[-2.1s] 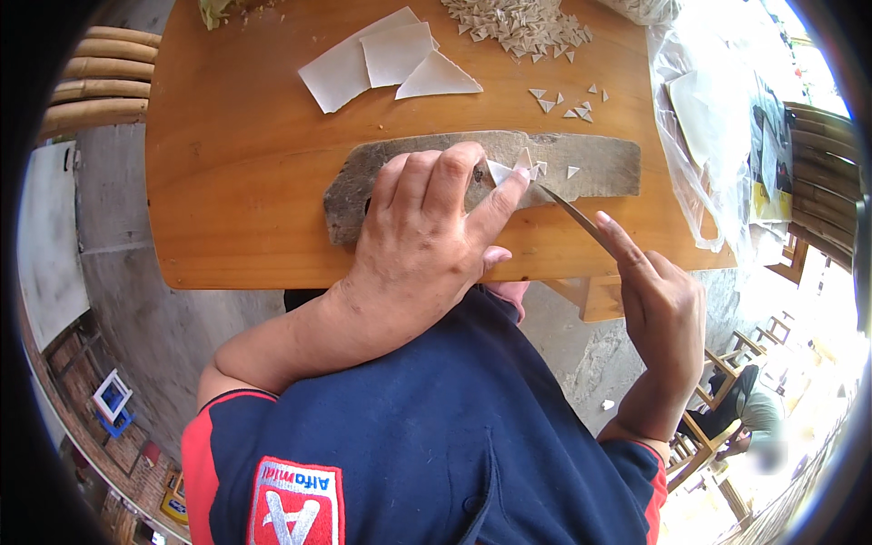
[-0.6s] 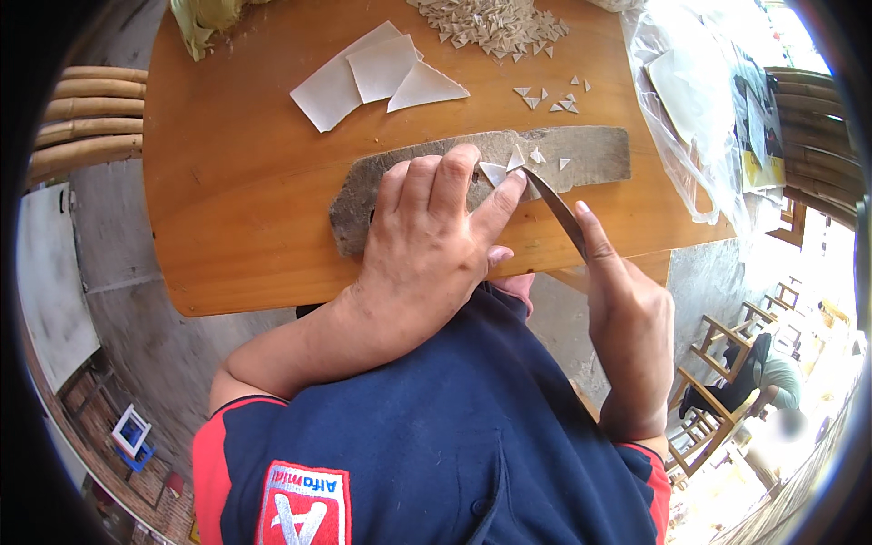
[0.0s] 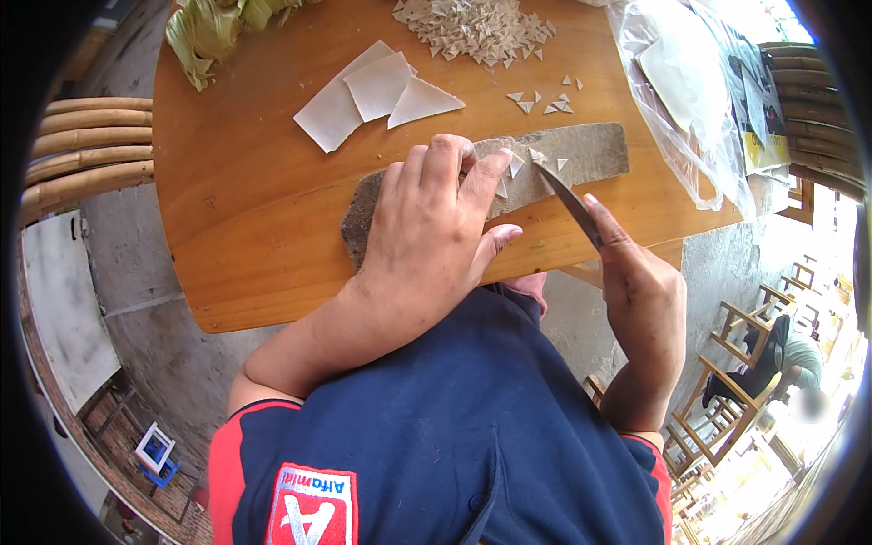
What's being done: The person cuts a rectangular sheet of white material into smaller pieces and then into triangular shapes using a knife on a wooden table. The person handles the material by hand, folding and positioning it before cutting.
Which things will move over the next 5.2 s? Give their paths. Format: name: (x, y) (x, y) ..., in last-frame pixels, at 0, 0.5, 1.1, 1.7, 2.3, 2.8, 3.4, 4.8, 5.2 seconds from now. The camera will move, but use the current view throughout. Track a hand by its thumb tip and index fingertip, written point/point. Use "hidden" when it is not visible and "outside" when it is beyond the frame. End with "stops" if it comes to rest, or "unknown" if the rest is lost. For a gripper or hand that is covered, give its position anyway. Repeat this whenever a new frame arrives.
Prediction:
small kitchen knife: (579, 213) (569, 207) (554, 212) (539, 206) (567, 222) (567, 220) (562, 211) (561, 224) (542, 221)
small white sheet piece: (501, 188) (503, 192) (486, 180) (484, 182) (506, 190) (494, 189) (480, 189) (499, 196) (500, 196)
left hand: (500, 232)/(507, 155) (501, 232)/(511, 159) (491, 242)/(512, 172) (490, 247)/(508, 176) (497, 238)/(512, 170) (498, 239)/(517, 170) (495, 243)/(514, 172) (487, 245)/(497, 175) (487, 247)/(502, 173)
right hand: (610, 254)/(590, 199) (606, 251)/(580, 192) (586, 255)/(567, 201) (542, 276)/(552, 200) (592, 269)/(580, 214) (594, 267)/(579, 213) (601, 254)/(573, 200) (582, 278)/(577, 214) (560, 280)/(557, 207)

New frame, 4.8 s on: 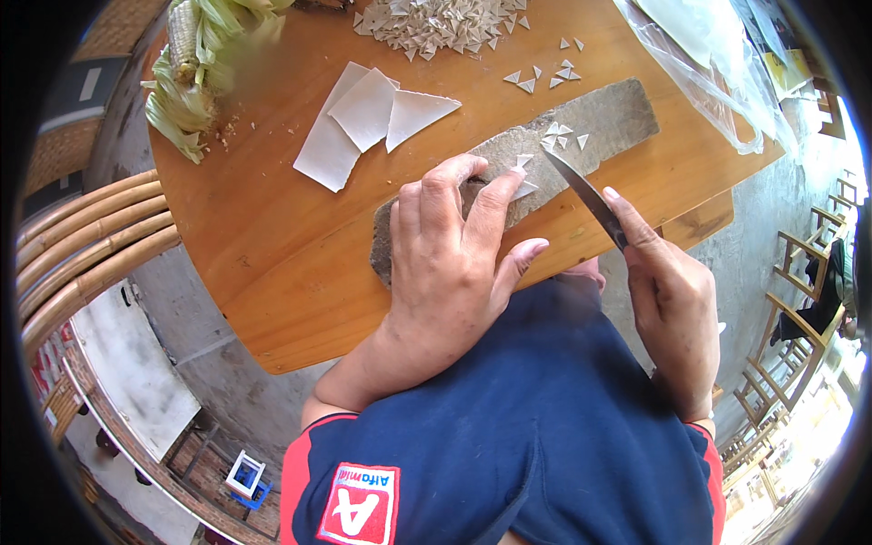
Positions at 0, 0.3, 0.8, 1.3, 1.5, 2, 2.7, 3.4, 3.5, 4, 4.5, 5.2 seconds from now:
small kitchen knife: (597, 204) (576, 206) (571, 196) (573, 209) (602, 170) (597, 211) (585, 202) (566, 204) (562, 206) (553, 211) (563, 219) (587, 198)
small white sheet piece: (525, 189) (526, 189) (526, 188) (525, 187) (525, 186) (516, 178) (522, 165) (536, 162) (536, 162) (534, 165) (531, 161) (520, 175)
left hand: (524, 242)/(516, 169) (525, 243)/(521, 166) (525, 244)/(519, 170) (515, 263)/(508, 189) (517, 261)/(515, 192) (508, 253)/(513, 207) (520, 257)/(524, 192) (527, 261)/(522, 184) (526, 259)/(521, 184) (519, 262)/(521, 186) (522, 257)/(518, 185) (521, 222)/(516, 159)
right hand: (630, 257)/(611, 192) (608, 263)/(587, 190) (613, 260)/(585, 190) (620, 252)/(588, 193) (638, 221)/(612, 161) (631, 252)/(611, 197) (624, 251)/(598, 186) (598, 272)/(582, 194) (597, 276)/(581, 195) (577, 290)/(570, 204) (599, 299)/(582, 217) (619, 266)/(604, 191)

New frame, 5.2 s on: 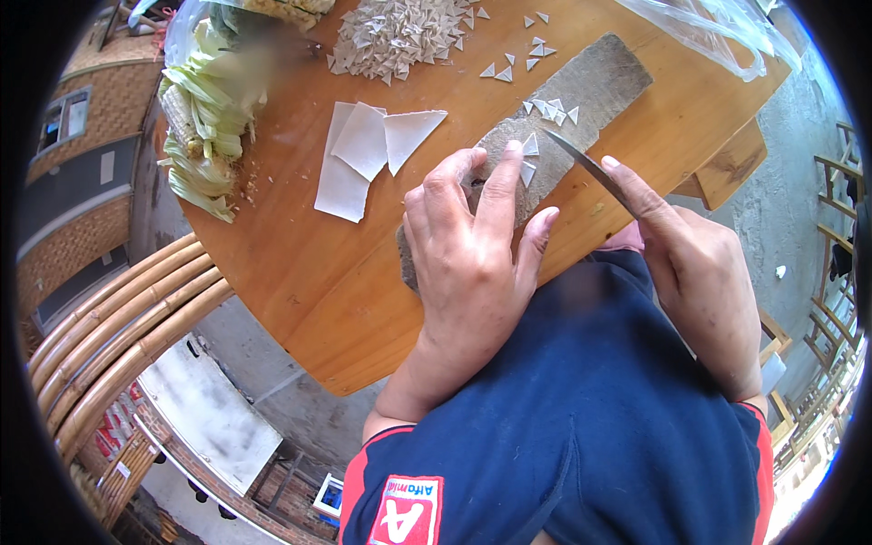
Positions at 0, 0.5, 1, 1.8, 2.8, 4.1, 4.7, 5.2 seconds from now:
small kitchen knife: (597, 170) (579, 185) (576, 180) (619, 126) (615, 124) (620, 148) (603, 145) (597, 145)
left hand: (539, 210)/(516, 150) (546, 226)/(526, 158) (544, 218)/(525, 155) (556, 208)/(544, 147) (559, 218)/(546, 151) (556, 225)/(529, 155) (559, 222)/(526, 159) (554, 218)/(524, 160)
right hand: (648, 233)/(610, 160) (630, 252)/(590, 169) (636, 259)/(594, 171) (689, 144)/(609, 113) (703, 138)/(615, 113) (672, 179)/(622, 136) (666, 172)/(599, 133) (665, 169)/(592, 131)

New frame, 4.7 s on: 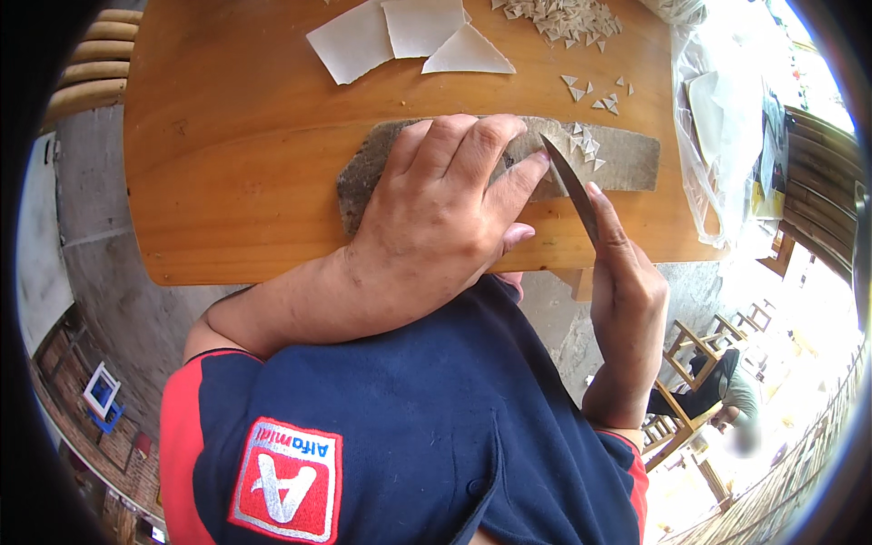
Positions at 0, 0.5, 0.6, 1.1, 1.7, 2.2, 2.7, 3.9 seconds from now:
small kitchen knife: (582, 200) (579, 197) (596, 203) (610, 190) (583, 207) (578, 202) (593, 216) (609, 195)
left hand: (509, 231)/(540, 164) (509, 224)/(536, 163) (509, 223)/(538, 169) (504, 217)/(538, 178) (502, 211)/(539, 177) stops
right hand: (611, 253)/(592, 191) (611, 251)/(591, 186) (617, 250)/(608, 191) (635, 231)/(617, 175) (619, 250)/(596, 197) (624, 256)/(593, 195) (610, 260)/(609, 202) (641, 235)/(616, 183)

